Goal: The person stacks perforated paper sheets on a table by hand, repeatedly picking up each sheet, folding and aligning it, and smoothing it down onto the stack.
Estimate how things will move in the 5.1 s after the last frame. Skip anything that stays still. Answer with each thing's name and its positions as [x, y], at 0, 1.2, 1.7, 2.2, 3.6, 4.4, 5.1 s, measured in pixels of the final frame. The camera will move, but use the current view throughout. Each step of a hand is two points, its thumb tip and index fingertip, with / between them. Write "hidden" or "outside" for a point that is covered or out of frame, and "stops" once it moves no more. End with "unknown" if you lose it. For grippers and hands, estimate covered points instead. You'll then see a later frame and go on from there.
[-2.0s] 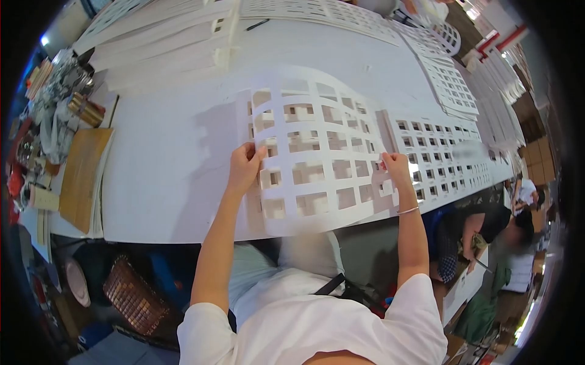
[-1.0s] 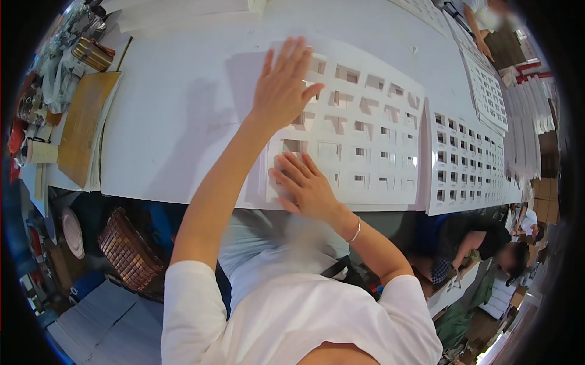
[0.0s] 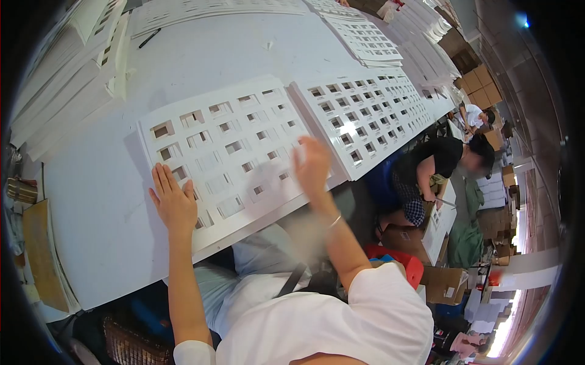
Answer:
white perforated paper sheet: [370, 111] [303, 110] [241, 148] [226, 152] [237, 154] stops
white perforated paper sheet: hidden [367, 114] [367, 114] [367, 114] [367, 114] [367, 114] [265, 142]
left hand: [187, 182]/[164, 166] [188, 184]/[173, 168] [156, 171]/[162, 182] [159, 171]/[158, 175] [188, 176]/[164, 159] [189, 177]/[164, 161] [183, 181]/[180, 172]
right hand: [291, 155]/[298, 145] [355, 87]/[347, 101] [313, 127]/[320, 128] [196, 254]/[176, 231] [211, 226]/[213, 220] [325, 138]/[331, 135] [335, 88]/[330, 104]

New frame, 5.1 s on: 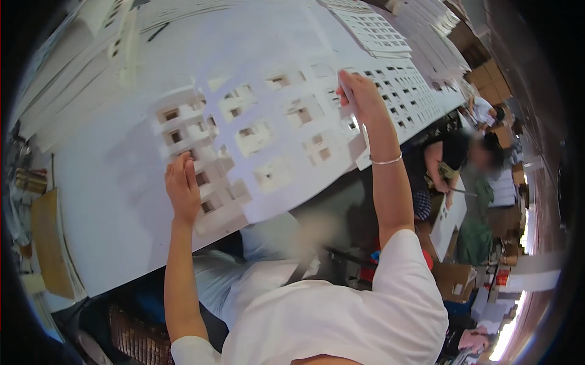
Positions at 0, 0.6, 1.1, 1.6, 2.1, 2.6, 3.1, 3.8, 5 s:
white perforated paper sheet: [274, 128] [242, 139] [233, 144] [232, 139] [227, 139] [237, 138] [237, 138] [237, 138] hidden
white perforated paper sheet: [398, 96] [398, 96] [398, 96] [398, 96] [398, 96] [398, 96] [398, 96] [293, 118] [211, 150]
left hand: [192, 162]/[190, 155] [171, 157]/[174, 166] [177, 155]/[172, 160] [175, 163]/[167, 160] [179, 118]/[159, 104] [198, 161]/[171, 146] [199, 165]/[170, 149] [199, 167]/[169, 150] [195, 177]/[173, 163]
right hand: [342, 72]/[337, 87] [313, 109]/[319, 104] [209, 234]/[189, 213] [207, 237]/[190, 212] [206, 236]/[191, 211] [207, 234]/[197, 210] [329, 123]/[340, 117] [343, 84]/[344, 101] [269, 115]/[280, 113]

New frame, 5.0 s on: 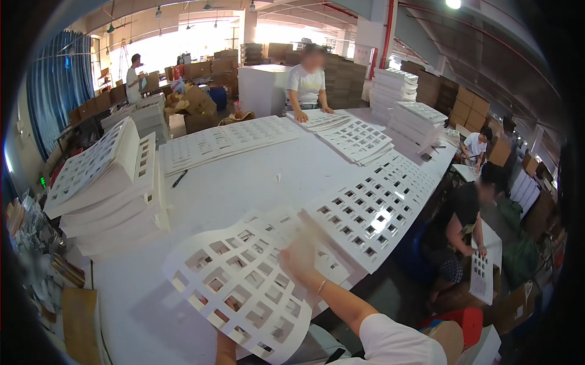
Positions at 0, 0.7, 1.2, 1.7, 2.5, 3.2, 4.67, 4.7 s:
white perforated paper sheet: [242, 285] [243, 283] [244, 281] [248, 281] [246, 275] [264, 272] stops
left hand: [232, 304]/[213, 294] [230, 299]/[214, 289] [232, 298]/[217, 288] [231, 300]/[218, 290] [230, 301]/[219, 292] [233, 300]/[221, 290] [214, 298]/[207, 290] [212, 298]/[207, 291]
right hand: [283, 252]/[292, 249] [283, 255]/[293, 248] [288, 255]/[293, 242] [296, 251]/[296, 245] [290, 233]/[294, 228] [309, 243]/[318, 238] stops

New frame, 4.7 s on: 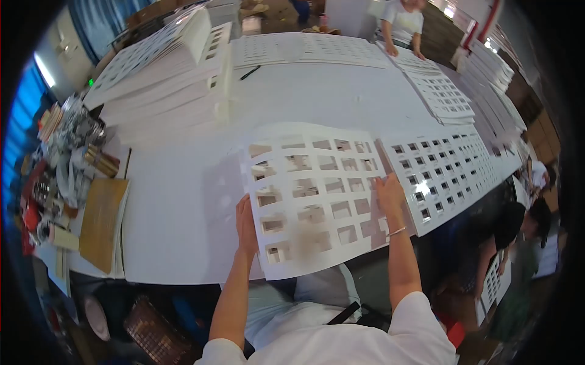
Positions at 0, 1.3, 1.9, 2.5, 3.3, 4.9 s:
left hand: [259, 207]/[255, 197] [255, 198]/[248, 198] [265, 161]/[245, 146] [277, 216]/[253, 197] [276, 216]/[254, 196] [282, 221]/[263, 199]
right hand: [378, 179]/[389, 180] [272, 274]/[263, 248] [272, 274]/[264, 248] [280, 272]/[274, 253] [284, 272]/[280, 255] [306, 289]/[297, 266]

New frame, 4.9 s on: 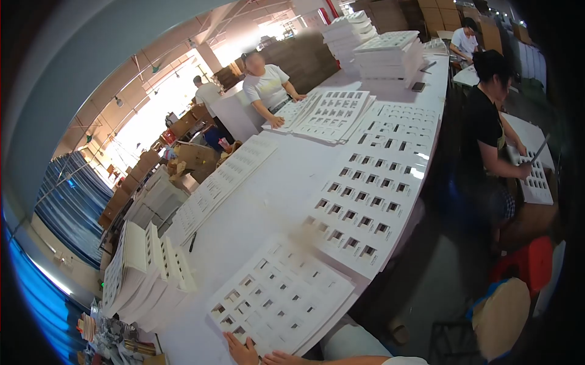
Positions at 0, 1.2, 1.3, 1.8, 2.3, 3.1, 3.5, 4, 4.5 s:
right hand: outside outside/[260, 361] outside/[260, 362] outside outside/[260, 362] [271, 359]/[262, 350] [316, 262]/[318, 250] [287, 246]/[284, 216] [248, 240]/[262, 210]

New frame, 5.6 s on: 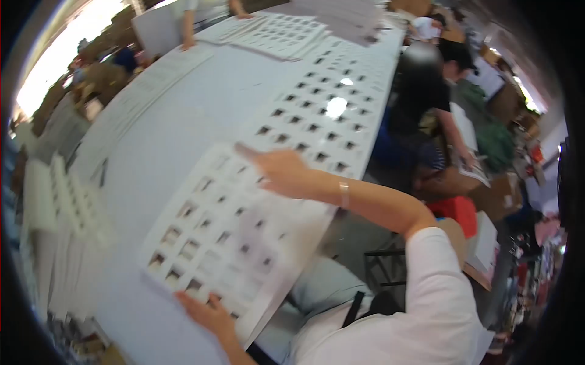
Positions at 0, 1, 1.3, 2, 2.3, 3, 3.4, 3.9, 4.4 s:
white perforated paper sheet: [320, 114] [320, 114] [320, 114] [316, 116] [228, 187] [231, 243] [232, 242] [238, 248] [235, 251]
right hand: [251, 171]/[236, 153] [294, 91]/[332, 62] [283, 175]/[283, 146] [316, 147]/[315, 148] [255, 152]/[259, 168] [262, 194]/[269, 196] [275, 179]/[278, 175] [281, 189]/[293, 185] [282, 182]/[295, 174]

